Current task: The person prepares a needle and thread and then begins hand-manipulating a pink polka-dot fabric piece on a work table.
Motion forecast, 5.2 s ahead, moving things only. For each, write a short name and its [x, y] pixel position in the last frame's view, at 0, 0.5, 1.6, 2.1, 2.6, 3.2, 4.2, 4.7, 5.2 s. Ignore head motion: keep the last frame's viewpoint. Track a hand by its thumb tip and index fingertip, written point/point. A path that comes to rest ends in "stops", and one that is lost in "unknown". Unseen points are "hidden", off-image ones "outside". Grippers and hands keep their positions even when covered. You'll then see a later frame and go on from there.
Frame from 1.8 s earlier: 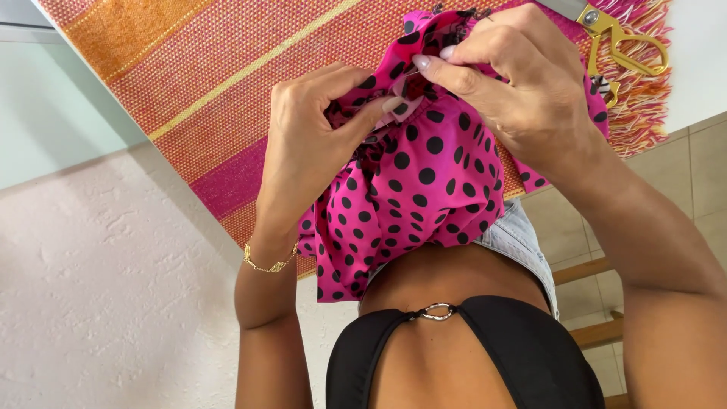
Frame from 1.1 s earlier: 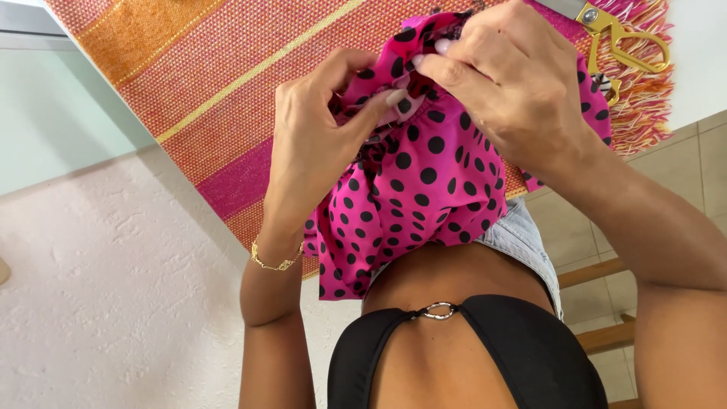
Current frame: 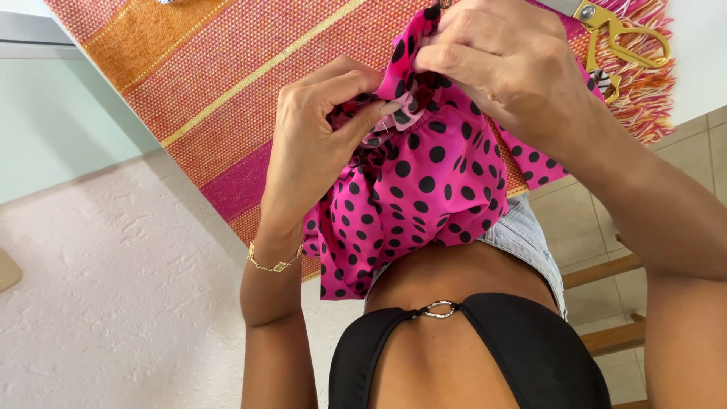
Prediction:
left hand: [399, 104]/[392, 100] [399, 105]/[395, 94] [392, 107]/[374, 112] [389, 108]/[381, 103] [393, 107]/[387, 103] [397, 111]/[375, 115] [385, 111]/[379, 101] [387, 115]/[386, 112] [395, 116]/[394, 124]
right hand: [429, 34]/[420, 60] [418, 49]/[417, 67] [432, 42]/[427, 65] [412, 63]/[413, 75] [430, 42]/[421, 58] [426, 50]/[421, 61] [427, 55]/[421, 68] [422, 58]/[414, 61] [411, 80]/[406, 76]

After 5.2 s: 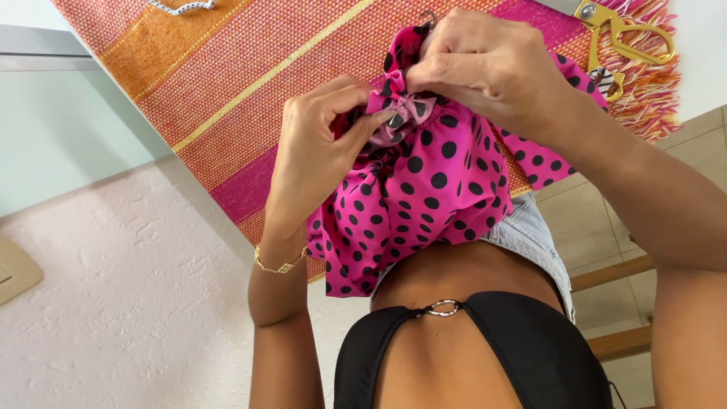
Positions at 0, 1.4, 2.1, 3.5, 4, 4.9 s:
pink polka-dot fabric: [423, 174] [434, 166] [422, 173] [431, 151] stops
sewing needle with red thread: hidden [552, 290] [351, 222] [418, 54] [405, 50] [425, 25]
left hand: [394, 114]/[394, 122] [365, 109]/[369, 115] [364, 111]/[368, 111] [405, 29]/[380, 44] [403, 28]/[398, 48] [413, 29]/[404, 29]
right hand: [410, 79]/[405, 74] [581, 319]/[569, 355] [390, 139]/[406, 127] [419, 50]/[438, 46] [405, 50]/[422, 55] [435, 22]/[448, 21]

